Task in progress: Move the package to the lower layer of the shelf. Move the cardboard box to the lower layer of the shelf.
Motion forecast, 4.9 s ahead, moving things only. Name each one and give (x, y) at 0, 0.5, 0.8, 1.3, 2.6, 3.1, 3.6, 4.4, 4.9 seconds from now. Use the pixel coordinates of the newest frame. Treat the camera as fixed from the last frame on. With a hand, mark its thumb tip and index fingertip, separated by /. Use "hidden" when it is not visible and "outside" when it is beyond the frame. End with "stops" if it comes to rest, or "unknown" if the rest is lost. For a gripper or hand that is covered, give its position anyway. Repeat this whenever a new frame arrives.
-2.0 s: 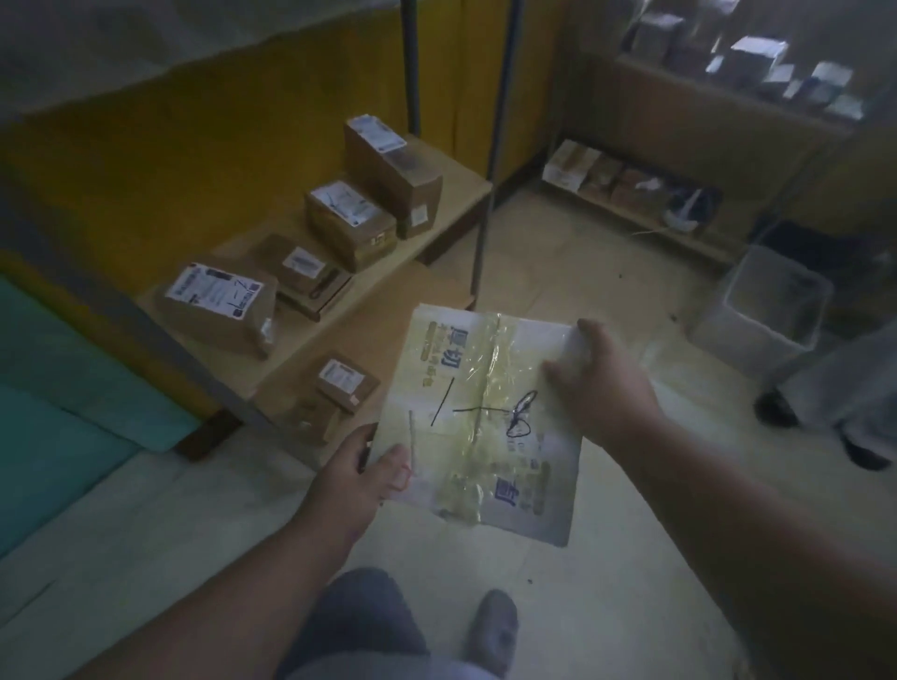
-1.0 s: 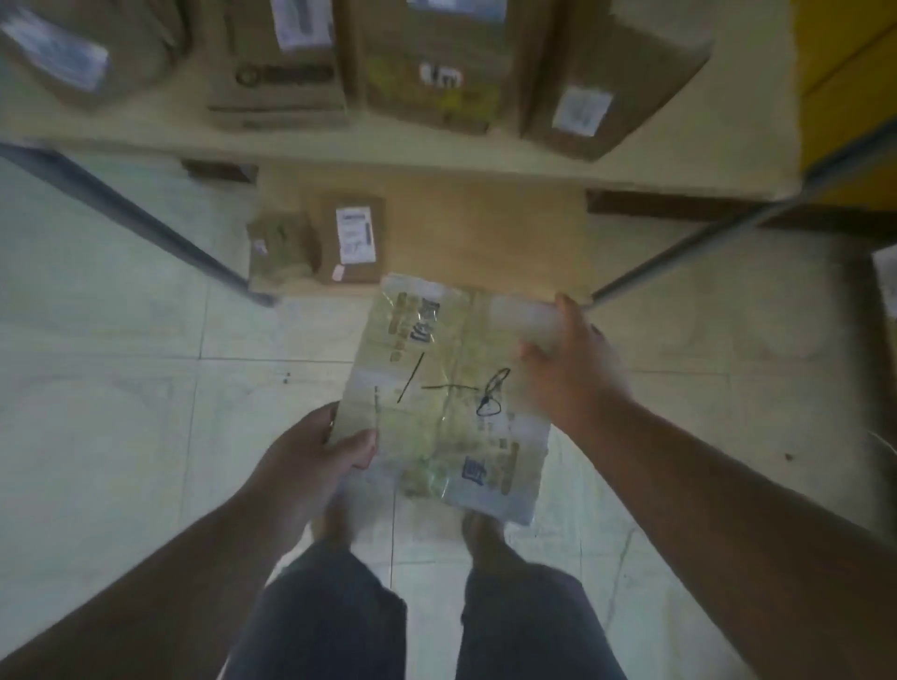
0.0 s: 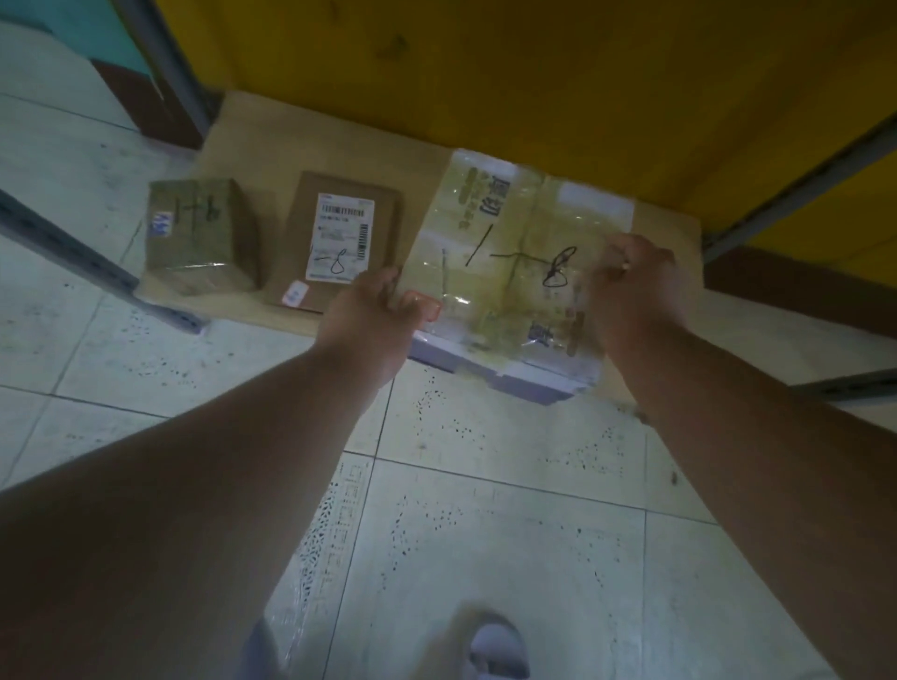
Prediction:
white and purple taped box: (516, 273) (504, 249) (493, 256) stops
left hand: (424, 297)/(423, 288) (407, 332)/(392, 291) (27, 521)/(23, 407) unknown
right hand: (612, 264)/(604, 237) (536, 274)/(557, 234) (81, 388)/(194, 236) unknown

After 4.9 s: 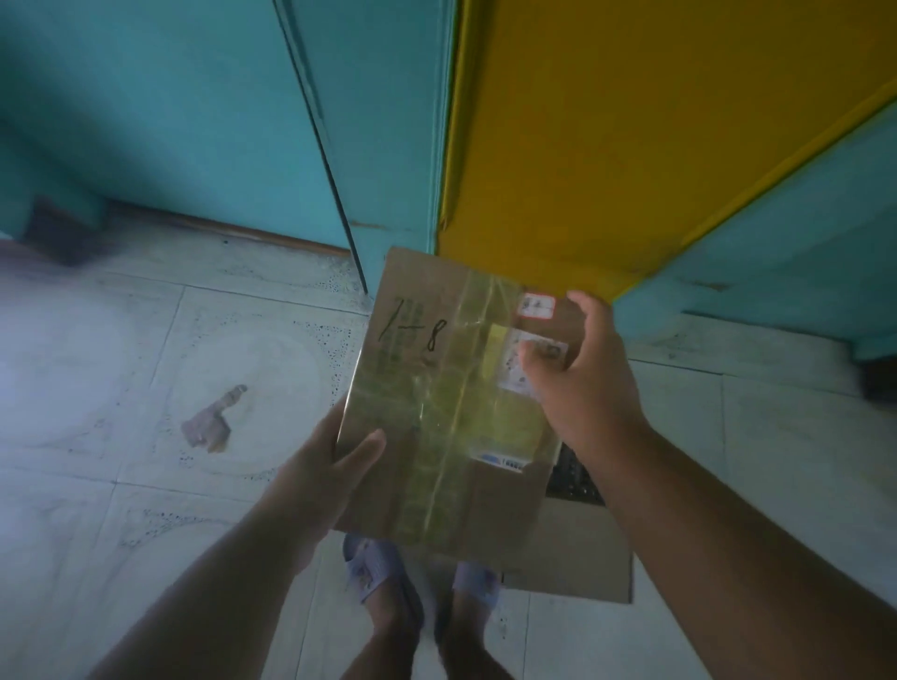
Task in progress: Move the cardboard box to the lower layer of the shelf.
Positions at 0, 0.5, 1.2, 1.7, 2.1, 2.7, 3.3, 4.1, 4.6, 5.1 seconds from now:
brown box with yellow tape: (460, 407) hidden hidden hidden hidden hidden outside outside outside outside

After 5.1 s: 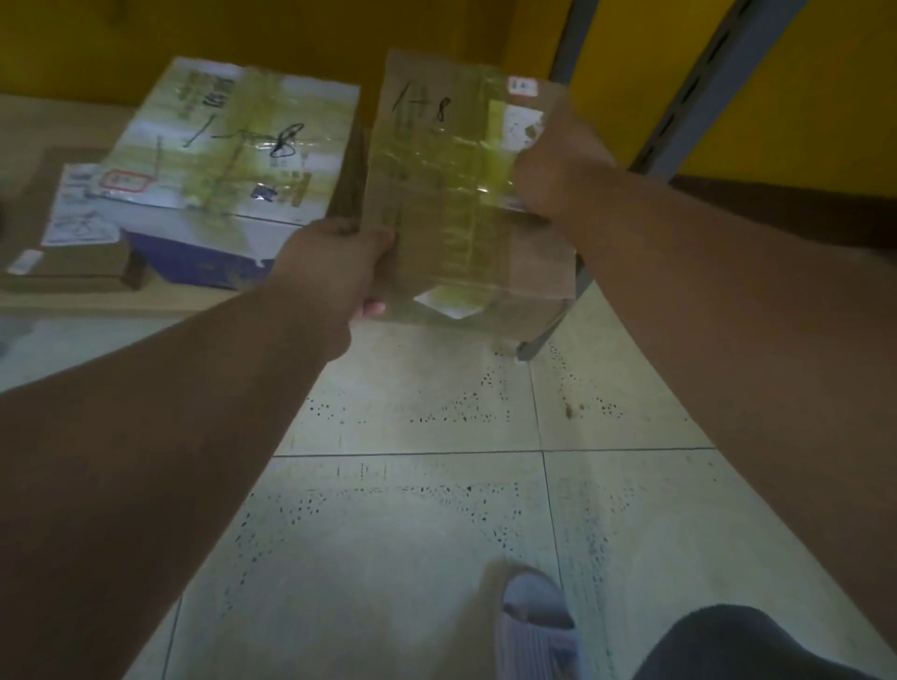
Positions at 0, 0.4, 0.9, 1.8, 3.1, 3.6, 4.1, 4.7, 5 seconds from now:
brown box with yellow tape: (469, 196) (467, 167) (465, 201) (437, 180) stops
left hand: (387, 228)/(380, 229) (408, 241)/(418, 209) (404, 249)/(402, 211) unknown
right hand: (528, 190)/(542, 177) (484, 120)/(507, 114) (494, 162)/(502, 145) unknown

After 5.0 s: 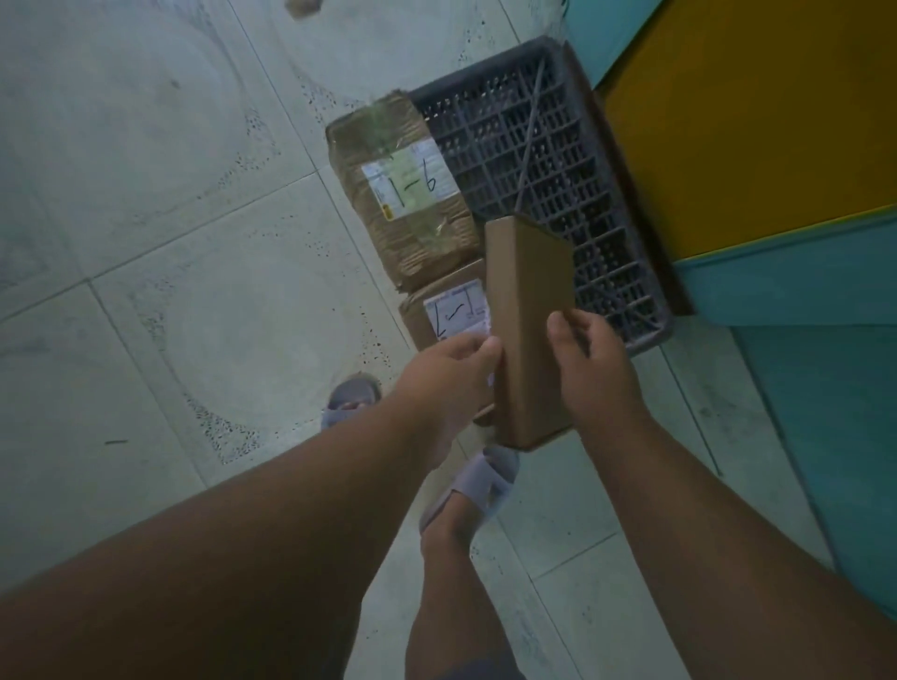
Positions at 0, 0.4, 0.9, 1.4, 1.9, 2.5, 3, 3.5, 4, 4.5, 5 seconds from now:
flat brown box labeled 1-8: (530, 329) (638, 340) hidden hidden hidden hidden hidden outside outside outside outside
left hand: (496, 346)/(514, 350) (544, 378)/(527, 318) unknown
right hand: (552, 308)/(556, 312) (647, 356)/(644, 331) unknown

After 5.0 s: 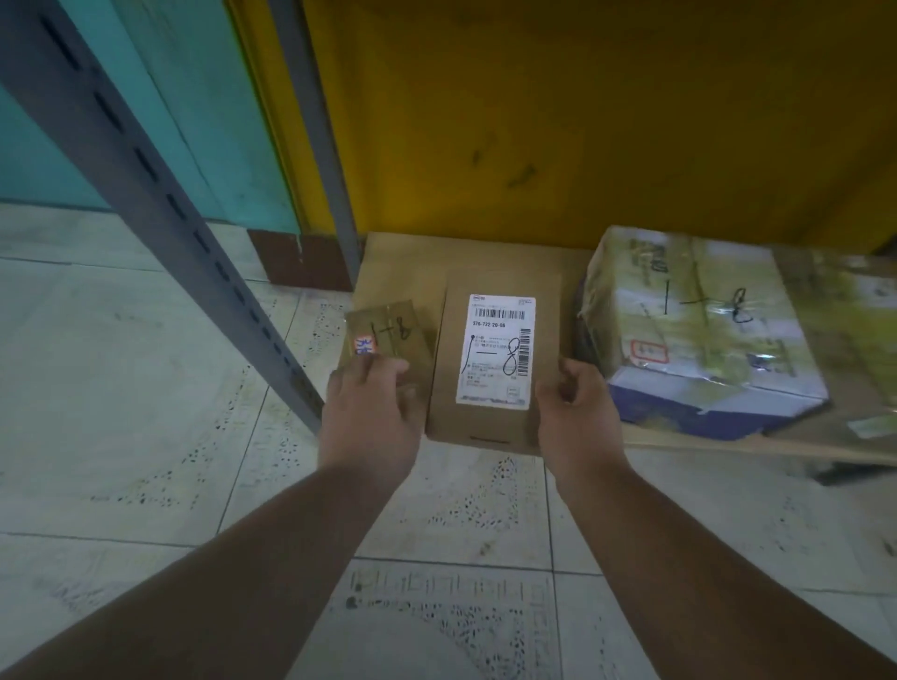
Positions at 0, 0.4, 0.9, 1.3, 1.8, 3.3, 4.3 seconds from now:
flat brown box labeled 1-8: (495, 362) (485, 348) (461, 346) (456, 341) (461, 341) hidden hidden
flat brown box with small red sticker: (506, 328) (506, 328) (506, 328) (527, 340) (563, 332) hidden hidden
small taped brown box: (388, 344) (379, 328) (370, 325) (367, 333) (367, 333) (367, 333) hidden
left hand: (409, 386)/(406, 361) (402, 381)/(411, 339) (429, 420)/(440, 353) (438, 416)/(456, 343) (427, 395)/(457, 346) unknown
right hand: (549, 373)/(560, 357) (540, 357)/(545, 346) (514, 349)/(500, 344) (500, 416)/(505, 370) (526, 385)/(536, 372) unknown

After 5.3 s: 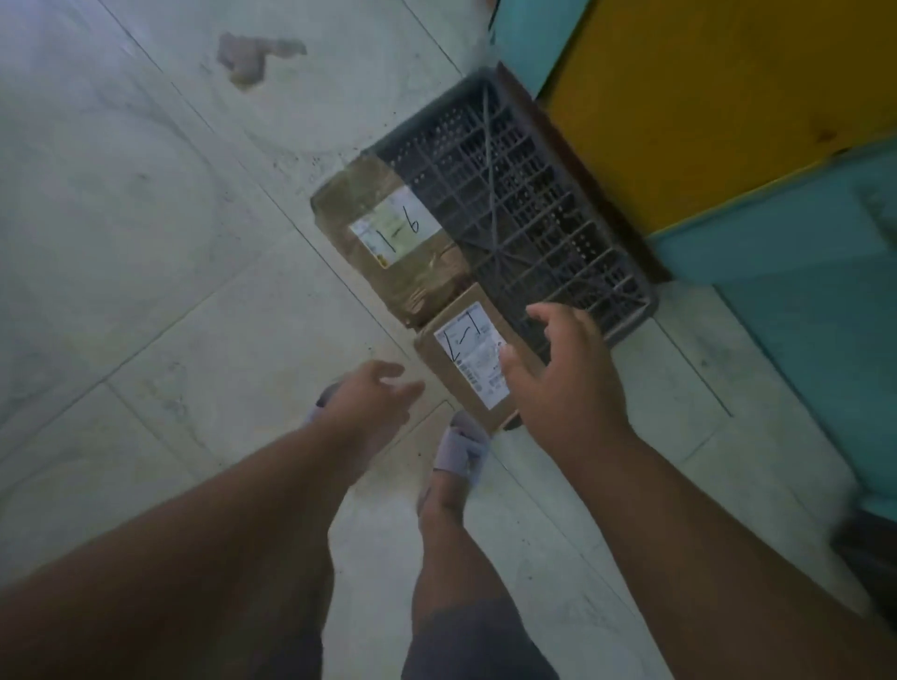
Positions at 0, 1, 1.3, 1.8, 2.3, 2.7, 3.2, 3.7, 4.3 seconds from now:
flat brown package labeled 1-7: (476, 355) (397, 334) (307, 300) (298, 279) (296, 283) (324, 248) (337, 237) (364, 251) hidden
left hand: (424, 381)/(407, 371) (372, 327)/(360, 280) (280, 294)/(284, 277) (270, 270)/(272, 247) (270, 283)/(271, 267) (292, 252)/(290, 240) (284, 235)/(277, 217) (266, 309)/(263, 270) unknown
right hand: (507, 343)/(535, 306) (458, 266)/(455, 248) (375, 246)/(372, 246) (399, 273)/(444, 219) (397, 267)/(449, 238) (385, 230)/(374, 241) (412, 218)/(419, 216) (438, 180)/(450, 160) unknown

